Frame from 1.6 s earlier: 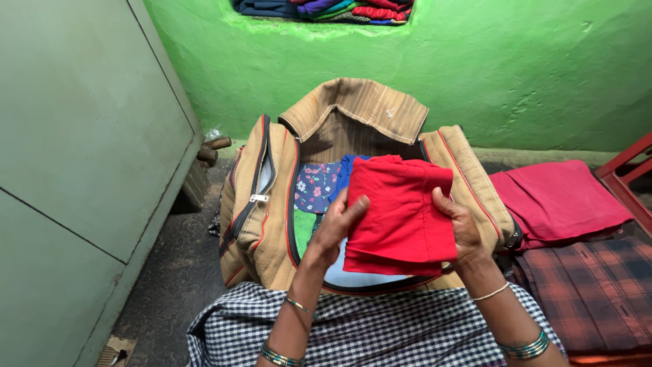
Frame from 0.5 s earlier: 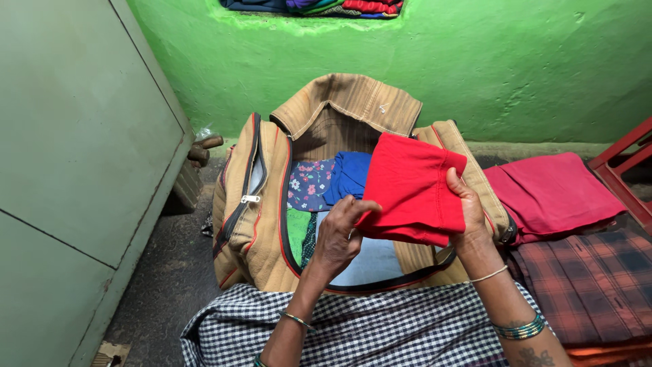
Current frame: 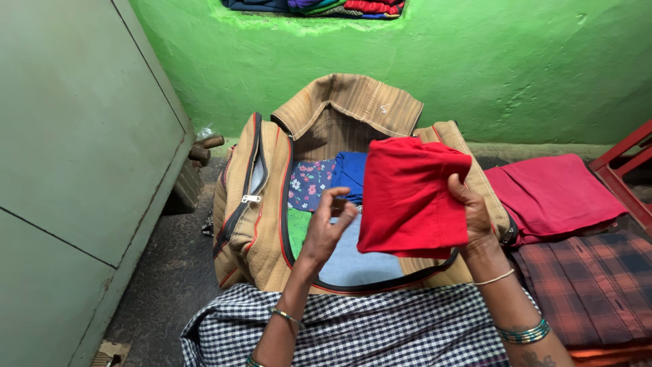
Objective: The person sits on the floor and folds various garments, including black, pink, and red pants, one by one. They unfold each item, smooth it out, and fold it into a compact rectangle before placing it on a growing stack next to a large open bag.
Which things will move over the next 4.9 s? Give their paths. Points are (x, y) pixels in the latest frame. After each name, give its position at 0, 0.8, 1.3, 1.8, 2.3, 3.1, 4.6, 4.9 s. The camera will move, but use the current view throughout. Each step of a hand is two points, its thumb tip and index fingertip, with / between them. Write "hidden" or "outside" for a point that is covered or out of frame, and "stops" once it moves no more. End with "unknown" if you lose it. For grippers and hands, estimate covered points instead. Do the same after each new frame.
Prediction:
red folded pants: (414, 198) (399, 209) (385, 217) (379, 211) (388, 199) (395, 201) (523, 202) (575, 187)
left hand: (354, 208)/(347, 192) (362, 202)/(360, 182) (347, 172)/(347, 189) (348, 180)/(356, 167) (378, 222)/(338, 193) (365, 218)/(351, 194) (487, 209)/(486, 164) (535, 174)/(548, 143)
right hand: (455, 174)/(430, 163) (434, 193)/(422, 170) (417, 184)/(412, 175) (429, 180)/(412, 170) (413, 191)/(407, 179) (415, 212)/(416, 179) (552, 201)/(564, 182) (602, 195)/(647, 193)

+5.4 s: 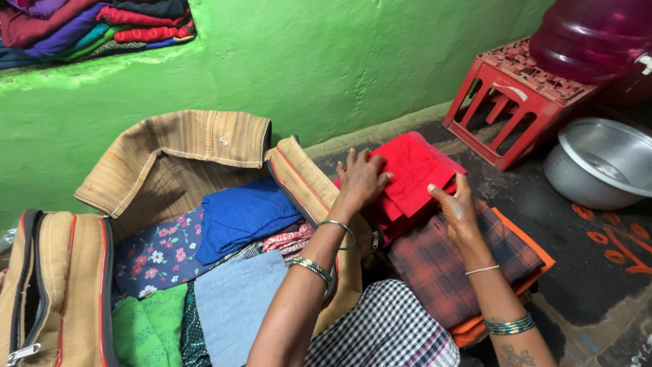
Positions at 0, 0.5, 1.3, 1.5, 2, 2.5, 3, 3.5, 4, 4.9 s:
red folded pants: (410, 175) (399, 185) stops
left hand: (390, 176)/(383, 161) (406, 197)/(384, 160) (416, 213)/(388, 163) (416, 215)/(389, 164) (414, 217)/(387, 164) (414, 218)/(387, 167) (414, 217)/(388, 167) (413, 224)/(393, 169) (402, 214)/(392, 178) (214, 272)/(213, 266)
right hand: (430, 186)/(447, 168) (388, 172)/(391, 153) (399, 169)/(402, 149) (398, 171)/(401, 151) (398, 172)/(402, 150) (392, 176)/(402, 151) (394, 177)/(403, 152) (403, 202)/(409, 175) (402, 197)/(409, 172) (255, 230)/(254, 224)

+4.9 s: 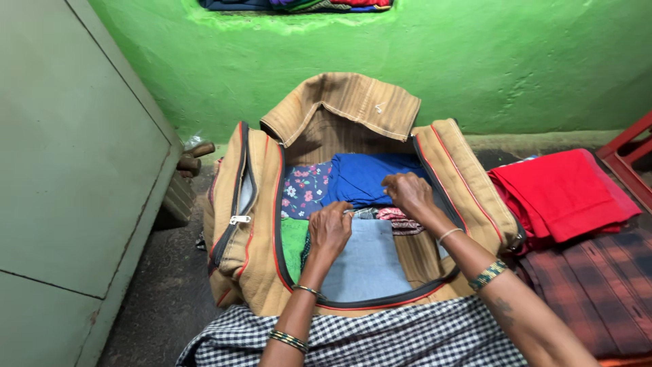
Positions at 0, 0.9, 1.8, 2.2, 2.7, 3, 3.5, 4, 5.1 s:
royal blue pants: (367, 179) (359, 178) (416, 167) (424, 166) (384, 212) (352, 219) (389, 212) (405, 215) (426, 153)
left hand: (350, 211)/(349, 207) (349, 223)/(346, 217) (330, 212)/(328, 210) (300, 179)/(299, 169) (305, 174)/(310, 169) (318, 174)/(324, 177) (343, 188)/(333, 163) (391, 176)/(342, 106) (357, 203)/(347, 183)
right hand: (385, 190)/(384, 185) (372, 161)/(376, 157) (509, 48)/(494, 40) (597, 62)/(588, 53) (461, 146)/(459, 137) (371, 198)/(361, 186) (406, 124)/(402, 124) (396, 140)/(390, 127) (484, 25)/(456, 17)

